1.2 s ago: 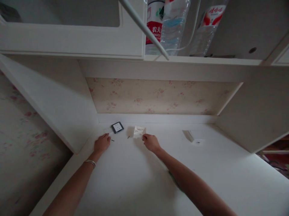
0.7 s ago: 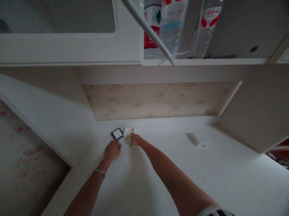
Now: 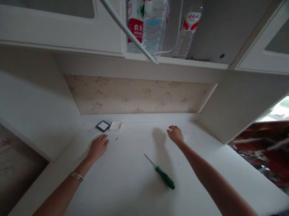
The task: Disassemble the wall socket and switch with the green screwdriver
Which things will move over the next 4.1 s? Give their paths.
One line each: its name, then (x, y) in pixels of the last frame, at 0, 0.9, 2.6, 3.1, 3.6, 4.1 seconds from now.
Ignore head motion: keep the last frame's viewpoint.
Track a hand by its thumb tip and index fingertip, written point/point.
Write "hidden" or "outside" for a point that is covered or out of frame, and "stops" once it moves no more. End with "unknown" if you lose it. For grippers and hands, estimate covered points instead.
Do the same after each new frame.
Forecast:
dark square switch module: hidden (177, 134) (141, 190) (140, 189) (141, 187) (141, 187)
white switch back box: hidden (177, 138) (144, 205) (144, 202) stops
white square switch frame: hidden (177, 133) (142, 194) stops
left hand: (108, 140)/(108, 136) (145, 184)/(145, 177) (140, 208)/(132, 177) (140, 210)/(132, 176) (141, 207)/(133, 176) (140, 207)/(132, 176)
right hand: (169, 131)/(169, 128) (176, 137)/(183, 133) outside/(198, 194) (175, 198)/(175, 182) (175, 196)/(174, 181) (176, 195)/(175, 182)

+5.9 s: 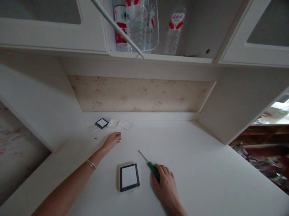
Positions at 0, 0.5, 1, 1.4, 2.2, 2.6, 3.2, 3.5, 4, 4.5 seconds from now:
green screwdriver: (152, 166) (155, 170) (157, 170) (151, 165) (150, 172) (157, 164) (155, 164) (150, 169) (145, 168) (148, 170)
white switch rocker: (133, 175) (133, 175) (133, 175) (133, 175) (133, 175) (133, 176) (122, 163) (101, 152) (98, 151) (98, 151)
white switch rocker: (126, 177) (126, 178) (127, 177) hidden hidden hidden (127, 180) (127, 180) (125, 180) (124, 183)
left hand: (122, 135)/(122, 134) (130, 190)/(129, 166) (133, 190)/(136, 169) (134, 188)/(136, 169) (136, 190)/(136, 169) (135, 189)/(135, 168) (124, 171)/(123, 156) (103, 158)/(103, 148) (126, 191)/(127, 168) (127, 194)/(131, 177)
right hand: (155, 174)/(153, 166) (156, 175)/(158, 169) (160, 169)/(163, 169) (151, 161)/(156, 163) (151, 174)/(154, 174) (163, 155)/(166, 160) (161, 157)/(164, 161) (153, 165)/(157, 167) (146, 162)/(150, 166) (151, 165)/(155, 169)

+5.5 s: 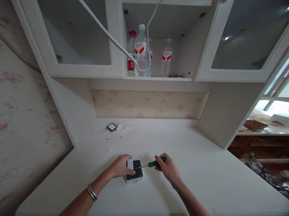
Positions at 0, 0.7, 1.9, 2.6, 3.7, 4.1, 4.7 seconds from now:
green screwdriver: (152, 164) (161, 170) (165, 157) (136, 149) (133, 151) (132, 151) (127, 146)
white switch rocker: (130, 164) hidden (91, 141) stops
left hand: (134, 173)/(134, 160) (115, 146)/(111, 143) (125, 173)/(126, 158) (133, 178)/(131, 160) (132, 176)/(131, 157) stops
right hand: (156, 155)/(159, 160) (168, 164)/(169, 169) (172, 147)/(172, 146) (136, 139)/(134, 146) (135, 142)/(133, 149) (132, 143)/(131, 148) (122, 145)/(127, 142)

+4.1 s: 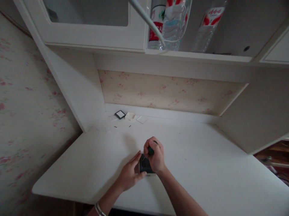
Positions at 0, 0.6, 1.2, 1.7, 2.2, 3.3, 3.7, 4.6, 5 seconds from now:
green screwdriver: (150, 152) (142, 144) (145, 150) (145, 152) (146, 151) (148, 150) (146, 152) (144, 150) (143, 146)
right hand: (150, 141)/(148, 148) (137, 143)/(142, 139) (146, 148)/(144, 144) (141, 143)/(146, 139) (139, 144)/(147, 138) (145, 142)/(148, 138) (144, 143)/(143, 142) (142, 152)/(135, 142) (139, 147)/(139, 142)

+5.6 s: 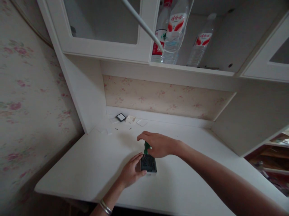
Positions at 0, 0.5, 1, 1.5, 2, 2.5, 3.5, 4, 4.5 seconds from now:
green screwdriver: (146, 148) (145, 150) (147, 148) (146, 150) (146, 150) (146, 152) (162, 153) stops
right hand: (145, 150)/(138, 141) (143, 144)/(142, 144) (145, 150)/(139, 141) (144, 144)/(143, 143) (145, 150)/(140, 144) (145, 146)/(143, 145) (164, 147)/(162, 148) stops

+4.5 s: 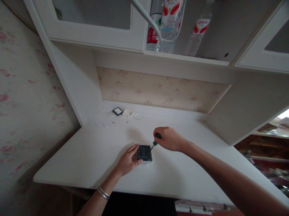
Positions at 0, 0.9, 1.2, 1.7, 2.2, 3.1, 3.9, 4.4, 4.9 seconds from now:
green screwdriver: (156, 142) (157, 142) (157, 143) (157, 141) (162, 138) (159, 158) stops
dark square switch module: (144, 153) (145, 154) (145, 154) (145, 154) (146, 154) (147, 154) (155, 151) (155, 152) (152, 153)
left hand: (141, 161)/(140, 146) (142, 163)/(141, 147) (142, 164)/(141, 147) (144, 164)/(142, 146) (144, 166)/(144, 146) (146, 167)/(146, 145) (149, 151)/(150, 149) (150, 151)/(149, 148) (147, 153)/(148, 150)
right hand: (158, 138)/(156, 140) (159, 137)/(157, 138) (159, 140)/(155, 138) (155, 141)/(151, 136) (167, 133)/(165, 134) (164, 157)/(159, 153) (164, 154)/(159, 149) (165, 155)/(161, 148) (160, 156)/(156, 149)

